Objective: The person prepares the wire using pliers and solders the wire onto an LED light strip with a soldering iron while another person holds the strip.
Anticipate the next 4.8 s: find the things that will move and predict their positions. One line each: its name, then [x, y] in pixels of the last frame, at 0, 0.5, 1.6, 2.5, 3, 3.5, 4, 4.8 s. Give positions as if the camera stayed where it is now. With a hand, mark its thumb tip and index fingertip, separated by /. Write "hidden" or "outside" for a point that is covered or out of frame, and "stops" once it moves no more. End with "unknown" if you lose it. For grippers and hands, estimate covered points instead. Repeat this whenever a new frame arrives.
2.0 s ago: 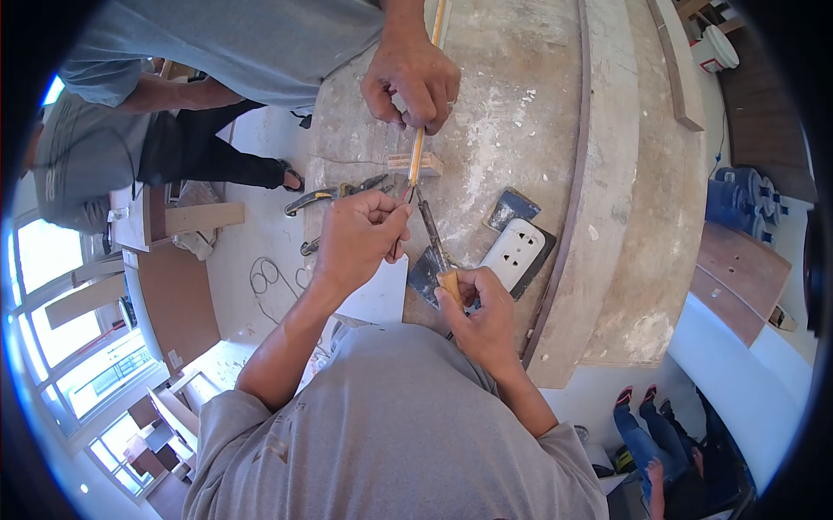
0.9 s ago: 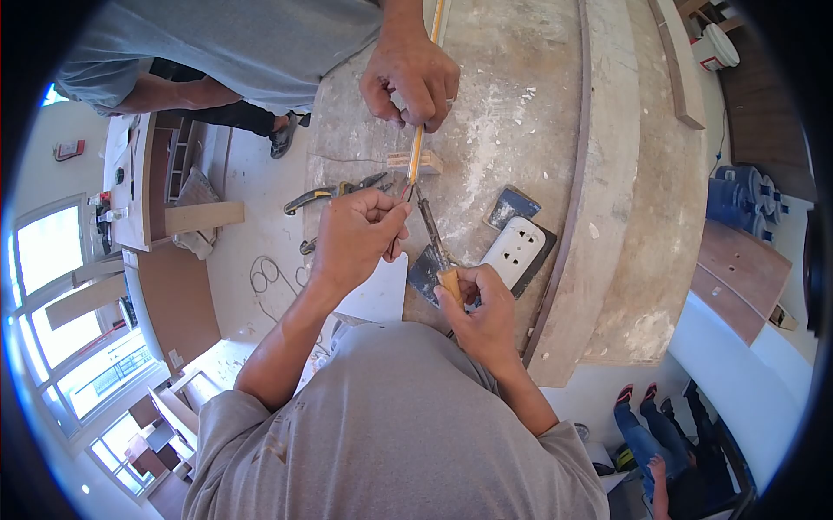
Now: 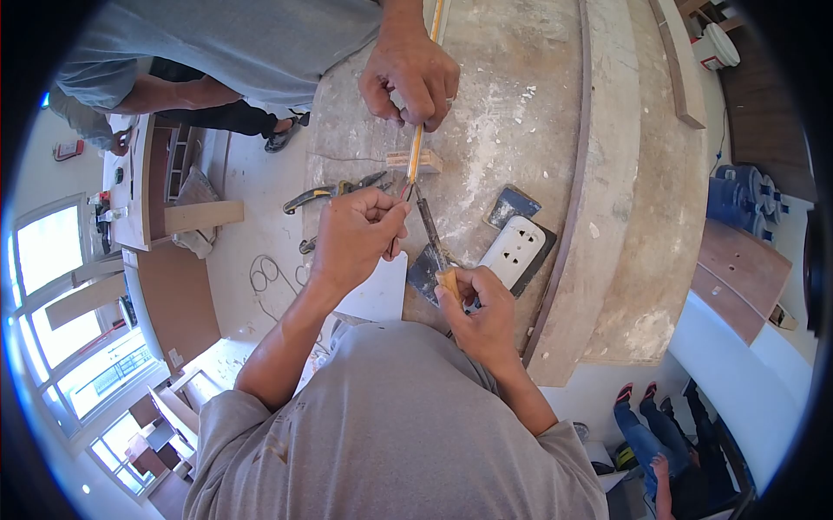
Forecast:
soldering iron with wooden handle: [440, 257] [442, 258] [399, 271] [394, 249] [388, 245] [405, 248] [407, 255] [387, 255]
short black wire: [398, 221] [399, 220] [320, 186] [323, 189] stops
left hand: [406, 206]/[405, 215] [405, 207]/[403, 216] [334, 232]/[323, 193] [339, 235]/[324, 200] [339, 236]/[326, 201] [330, 227]/[324, 195] stops
right hand: [443, 290]/[453, 278] [443, 292]/[453, 280] [406, 310]/[415, 279] [403, 279]/[407, 265] [395, 274]/[394, 263] [413, 279]/[418, 261] [415, 287]/[419, 269] [395, 285]/[395, 274]

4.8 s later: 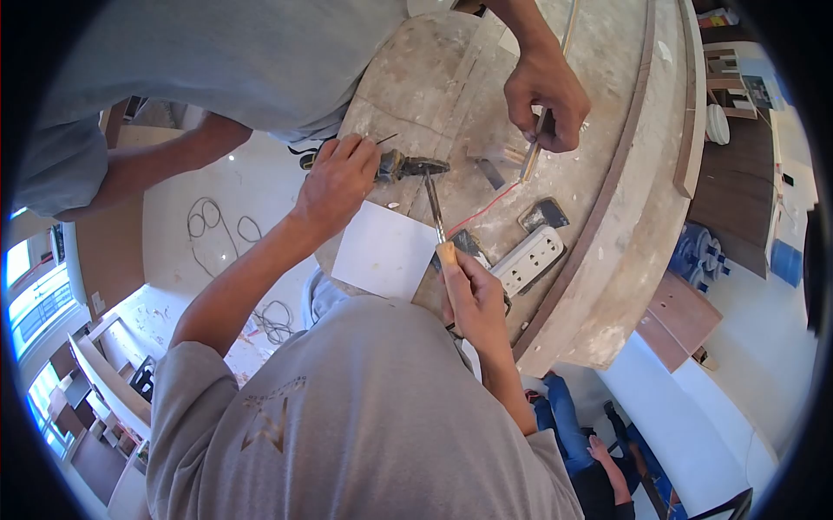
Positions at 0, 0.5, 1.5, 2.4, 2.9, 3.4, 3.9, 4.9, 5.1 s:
soldering iron with wooden handle: [441, 234] [448, 234] [488, 272] [514, 259] [512, 256] [509, 253] stops
short black wire: [381, 142] [381, 140] [375, 131] [492, 205] stops
left hand: [365, 187]/[375, 152] [367, 187]/[377, 151] [369, 174]/[379, 133] [496, 209]/[480, 222] [495, 207]/[479, 222] [496, 205]/[480, 223] [496, 206]/[481, 219] stops
right hand: [451, 266]/[440, 254] [456, 266]/[449, 251] [488, 313]/[497, 288] [511, 290]/[519, 279] [508, 286]/[519, 274] [507, 283]/[517, 272] [508, 282]/[514, 271] [501, 283]/[513, 271] [499, 283]/[512, 271]

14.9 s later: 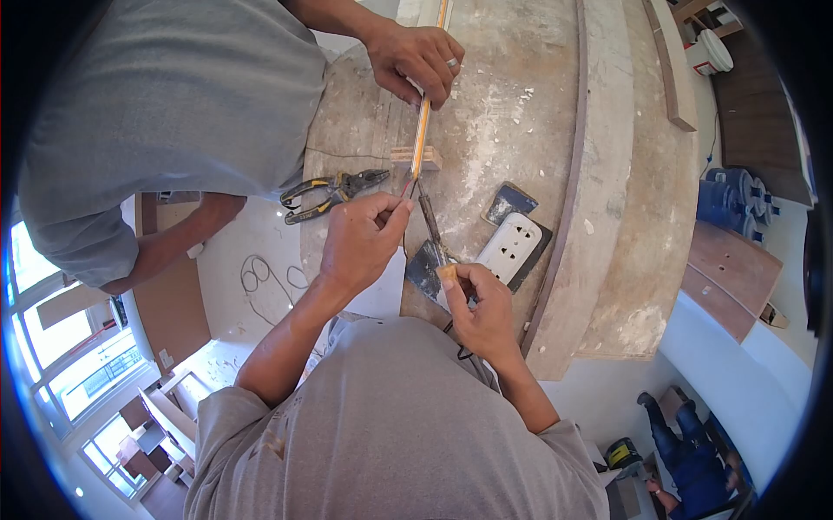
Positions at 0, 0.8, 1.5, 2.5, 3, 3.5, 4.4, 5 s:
soldering iron with wooden handle: [441, 253] [442, 253] [438, 254] [439, 251] [444, 254] [464, 248] [514, 244] [505, 244]
short black wire: [407, 211] [407, 210] [407, 210] [407, 210] [397, 216] [403, 217] [409, 226] [402, 230]
right hand: [448, 281]/[451, 273] [449, 281]/[454, 274] [444, 282]/[448, 275] [446, 280]/[450, 271] [447, 285]/[453, 276] [464, 278]/[468, 269] [491, 269]/[499, 252] [483, 270]/[491, 252]

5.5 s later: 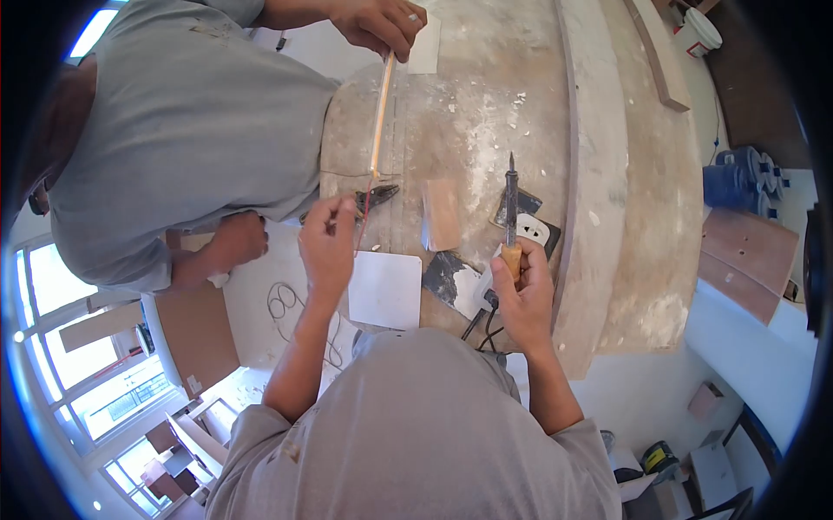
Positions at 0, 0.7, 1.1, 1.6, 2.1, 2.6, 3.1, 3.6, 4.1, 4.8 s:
soldering iron with wooden handle: [512, 234] [515, 232] [521, 232] [521, 231] [519, 228] [510, 224] [496, 219] [497, 217] [488, 215] [495, 227]
short black wire: [357, 212] [374, 203] [388, 178] [391, 161] [392, 162] [392, 155] [376, 156] [383, 205] [401, 218] [409, 199]
small plywood block: [441, 214] [441, 214] [434, 215] [418, 175] [418, 188] stops
left hand: [347, 199]/[349, 197] [373, 221]/[370, 217] [441, 246]/[422, 233] [409, 190]/[409, 200] [427, 227]/[408, 216] [380, 164]/[376, 160] [376, 161]/[370, 164] [375, 222]/[378, 221] [395, 233]/[398, 235] [411, 199]/[413, 201]
right hand: [494, 260]/[504, 242] [494, 261]/[504, 242] [498, 257]/[507, 241] [498, 255]/[508, 239] [495, 254]/[505, 236] [488, 250]/[497, 232] [487, 248]/[497, 231] [474, 239]/[481, 224] [480, 242]/[492, 213] [453, 252]/[466, 237]

